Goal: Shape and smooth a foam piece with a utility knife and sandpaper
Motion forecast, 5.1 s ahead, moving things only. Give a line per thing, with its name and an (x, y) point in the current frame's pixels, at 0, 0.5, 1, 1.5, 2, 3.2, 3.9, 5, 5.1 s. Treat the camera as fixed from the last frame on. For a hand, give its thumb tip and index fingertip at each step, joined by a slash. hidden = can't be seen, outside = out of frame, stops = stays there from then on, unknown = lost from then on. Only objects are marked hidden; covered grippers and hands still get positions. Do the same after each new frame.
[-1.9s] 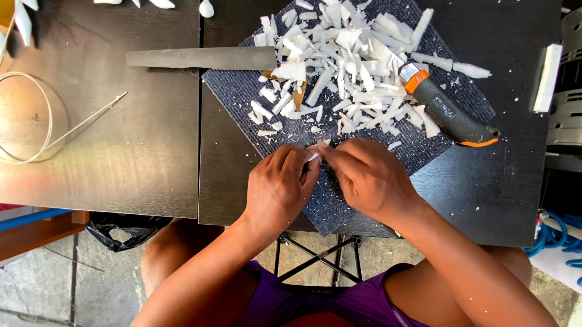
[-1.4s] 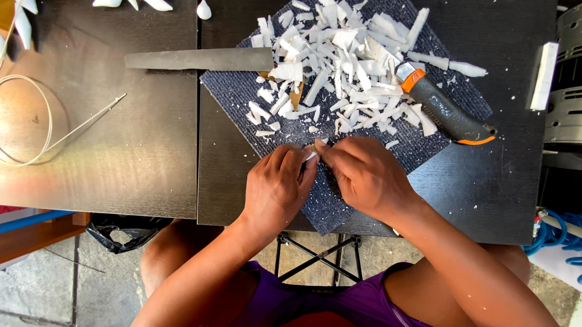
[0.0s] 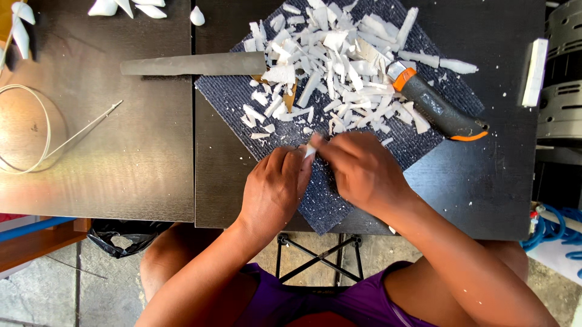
right hand: (332, 155)/(319, 153) (329, 156)/(316, 159) (328, 155)/(316, 159) (331, 150)/(316, 150) (331, 145)/(322, 142) (336, 152)/(319, 146) (331, 155)/(316, 157) (336, 150)/(315, 141) (335, 152)/(314, 146)

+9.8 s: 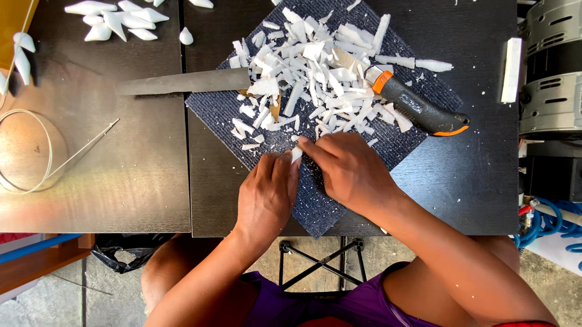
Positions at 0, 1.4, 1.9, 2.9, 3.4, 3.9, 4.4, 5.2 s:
small folded brown sandpaper: (298, 144) (300, 144) (300, 142) (299, 144) (291, 154) (289, 155) (299, 146) (290, 154)
left hand: (296, 163)/(290, 159) (297, 165)/(289, 161) (300, 164)/(288, 157) (295, 163)/(287, 164) (293, 165)/(286, 165) (290, 167)/(285, 167) stops
right hand: (325, 154)/(304, 147) (327, 155)/(306, 148) (320, 153)/(306, 148) (321, 158)/(302, 148) (314, 163)/(296, 157) (314, 167)/(296, 161) (321, 157)/(301, 147) (314, 163)/(298, 161)

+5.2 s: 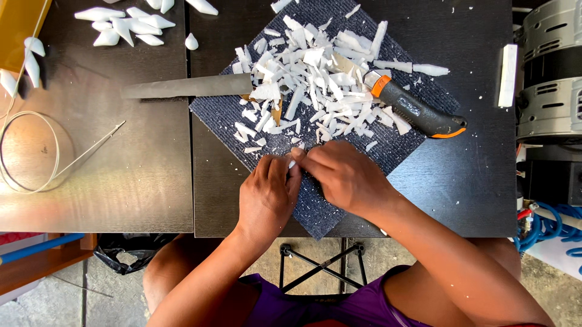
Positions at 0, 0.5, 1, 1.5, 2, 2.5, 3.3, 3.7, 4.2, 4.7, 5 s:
small tapered white foam piece: (292, 163) (295, 158) (301, 157) (307, 157) (311, 161) (314, 166) (304, 161) stops
small folded brown sandpaper: (291, 155) (298, 146) (310, 144) (318, 144) (318, 146) (324, 143) (315, 143) (310, 150) (301, 154) stops
left hand: (294, 167)/(286, 172) (296, 164)/(287, 166) (300, 166)/(295, 158) (296, 167)/(300, 154) (304, 170)/(303, 156) (305, 173)/(301, 156) (304, 168)/(297, 159) (302, 167)/(297, 161) (299, 168)/(292, 172) stops
right hand: (315, 165)/(298, 163) (323, 157)/(303, 150) (320, 150)/(308, 142) (330, 150)/(315, 143) (329, 155)/(318, 144) (329, 150)/(318, 141) (327, 152)/(318, 139) (320, 161)/(311, 146) (319, 162)/(305, 158) (324, 161)/(309, 156) (319, 156)/(309, 157)

